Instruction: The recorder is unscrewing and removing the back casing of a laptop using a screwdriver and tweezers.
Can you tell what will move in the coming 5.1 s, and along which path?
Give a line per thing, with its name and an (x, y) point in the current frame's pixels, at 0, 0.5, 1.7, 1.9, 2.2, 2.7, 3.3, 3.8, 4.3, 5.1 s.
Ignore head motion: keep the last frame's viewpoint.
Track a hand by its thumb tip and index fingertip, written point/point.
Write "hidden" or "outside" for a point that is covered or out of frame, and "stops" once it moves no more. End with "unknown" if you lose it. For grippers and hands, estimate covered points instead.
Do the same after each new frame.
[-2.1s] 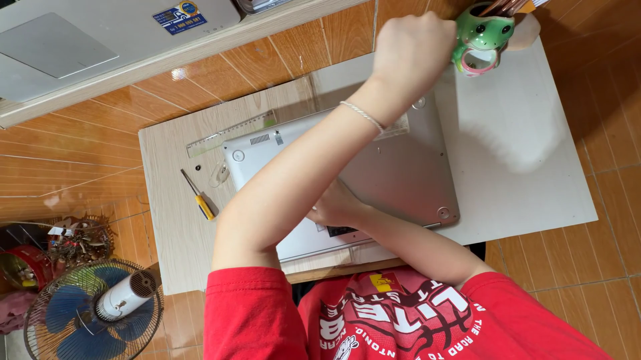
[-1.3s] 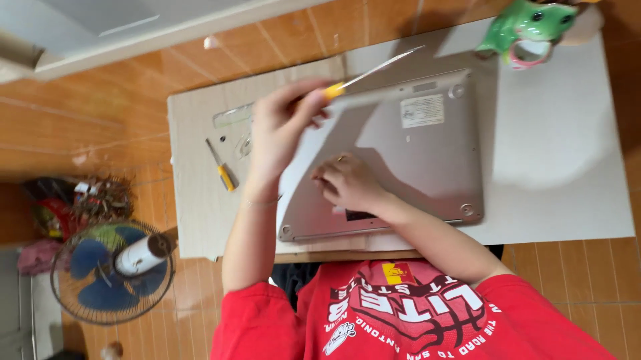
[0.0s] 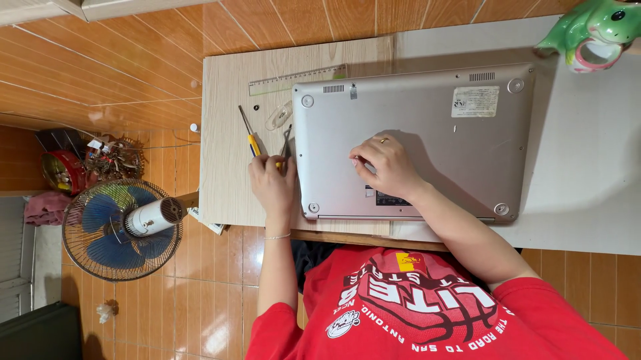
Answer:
metal tweezers: (286, 145) (345, 163) (480, 86) (533, 17) (528, 20) (533, 23) (521, 24) (517, 19) (301, 139) (291, 169)
left hand: (290, 159)/(282, 161) (338, 175)/(336, 167) (479, 99)/(464, 97) (548, 37)/(527, 49) (544, 39)/(526, 47) (548, 44)/(530, 46) (539, 36)/(520, 54) (538, 27)/(523, 47) (308, 136)/(309, 127) (274, 181)/(268, 161)
right hand: (356, 160)/(355, 159) (358, 160)/(358, 151) (356, 167)/(356, 156) (355, 173)/(355, 161) (359, 174)/(356, 162) (359, 170)/(358, 161) (357, 172)/(356, 162) (357, 170)/(355, 156) stops

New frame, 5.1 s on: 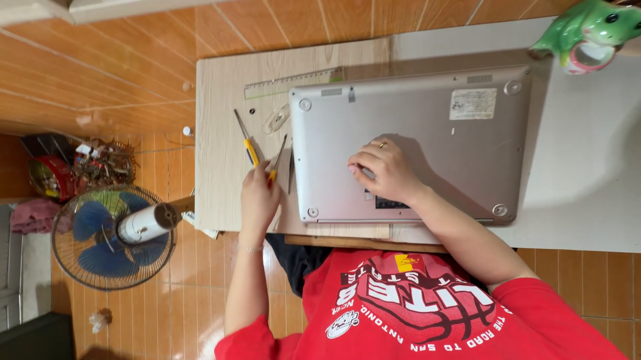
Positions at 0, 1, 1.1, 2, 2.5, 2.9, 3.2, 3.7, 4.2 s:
red and yellow screwdriver: (274, 170) hidden hidden hidden hidden (455, 42) (251, 142) (274, 167) (279, 165)
metal tweezers: (291, 170) (291, 170) (291, 170) (291, 170) (291, 170) (291, 170) (291, 170) (291, 170) (262, 161)
left hand: (272, 181)/(266, 161) (551, 56)/(555, 46) (552, 57)/(555, 47) (608, 40)/(594, 44) (552, 64)/(550, 74) (467, 48)/(453, 43) (256, 148)/(253, 147) (276, 164)/(270, 162) (268, 157)/(265, 159)
right hand: (352, 167)/(355, 166) (356, 169)/(353, 159) (357, 169)/(354, 158) (354, 166)/(348, 148) (353, 165)/(347, 151) (351, 167)/(352, 164) stops

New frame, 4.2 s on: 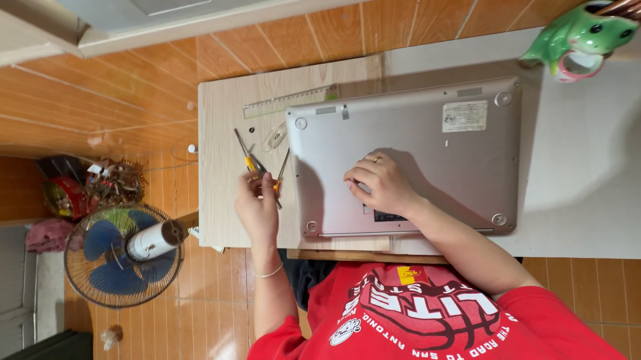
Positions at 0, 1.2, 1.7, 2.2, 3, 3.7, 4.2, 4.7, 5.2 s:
silver laptop: (406, 160) (406, 160) (406, 160) (406, 160) (416, 164) (416, 164) (430, 153) (420, 158) (421, 158)
metal tweezers: (264, 178) (435, 50) (531, 42) (534, 44) (521, 48) (512, 37) (268, 101) (251, 137) hidden
left hand: (270, 174)/(267, 175) (433, 48)/(438, 46) (547, 52)/(534, 48) (551, 51)/(530, 52) (538, 53)/(525, 50) (530, 34)/(520, 41) (275, 94)/(279, 94) (258, 132)/(259, 135) (304, 191)/(305, 179)
right hand: (350, 183)/(351, 182) (558, 94)/(574, 83) (509, 100)/(511, 93) (509, 101)/(511, 94) (508, 101)/(512, 94) (509, 102)/(511, 94) (524, 101)/(529, 94) (509, 99)/(513, 94) (513, 100)/(516, 94)

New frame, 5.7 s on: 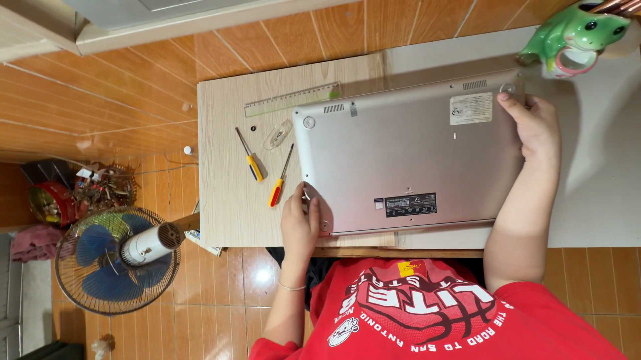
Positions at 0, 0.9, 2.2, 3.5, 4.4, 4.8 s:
silver laptop: (413, 155) (415, 128) (416, 111) (376, 104) (397, 110) (399, 113)
left hand: (314, 200)/(301, 184) (299, 173)/(295, 165) (275, 142)/(284, 139) (270, 141)/(274, 133) (290, 140)/(291, 134) (291, 141)/(293, 137)
right hand: (502, 96)/(503, 96) (520, 136)/(528, 138) (536, 114)/(528, 107) (401, 146)/(406, 122) (441, 140)/(449, 121) (522, 121)/(503, 126)

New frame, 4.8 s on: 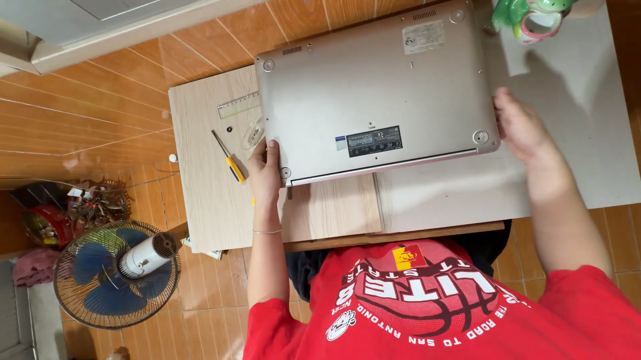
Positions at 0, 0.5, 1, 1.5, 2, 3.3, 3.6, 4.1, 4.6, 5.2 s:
silver laptop: (377, 98) (392, 87) (398, 86) (396, 79) stops
red and yellow screwdriver: (253, 199) (253, 199) (253, 199) (240, 177) (233, 173) (212, 170) (207, 173) hidden hidden hidden
left hand: (272, 140)/(274, 136) (289, 136)/(288, 131) (286, 130)/(290, 124) (263, 179)/(255, 166) (262, 172)/(272, 166) (260, 171)/(261, 162) (261, 178)/(268, 167) (276, 183)/(274, 181) (281, 174)/(275, 171) (290, 165)/(285, 163)
right hand: (504, 90)/(486, 97) (487, 89)/(488, 86) (393, 150)/(393, 94) (389, 166)/(373, 118) (389, 166)/(377, 118) (373, 161)/(356, 133) (381, 156)/(357, 131) stops

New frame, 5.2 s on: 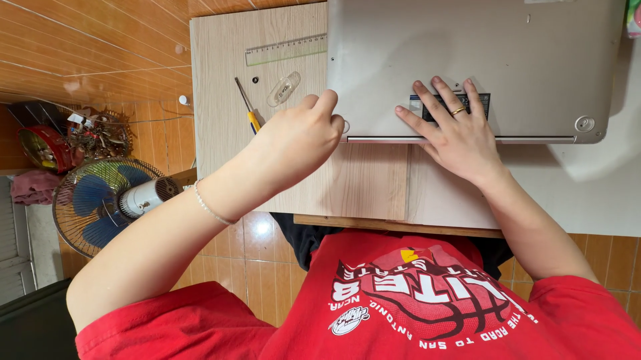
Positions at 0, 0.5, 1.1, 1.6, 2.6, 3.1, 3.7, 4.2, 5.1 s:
left hand: (324, 135)/(319, 133) (321, 137)/(310, 134) (325, 136)/(316, 136) (325, 153)/(321, 150) (326, 136)/(330, 127) (328, 127)/(318, 130) (324, 134)/(324, 129) (334, 135)/(316, 129) (321, 143)/(325, 134)
right hand: (419, 142)/(397, 109) (420, 139)/(399, 107) (411, 144)/(432, 88) (420, 102)/(437, 48) stops

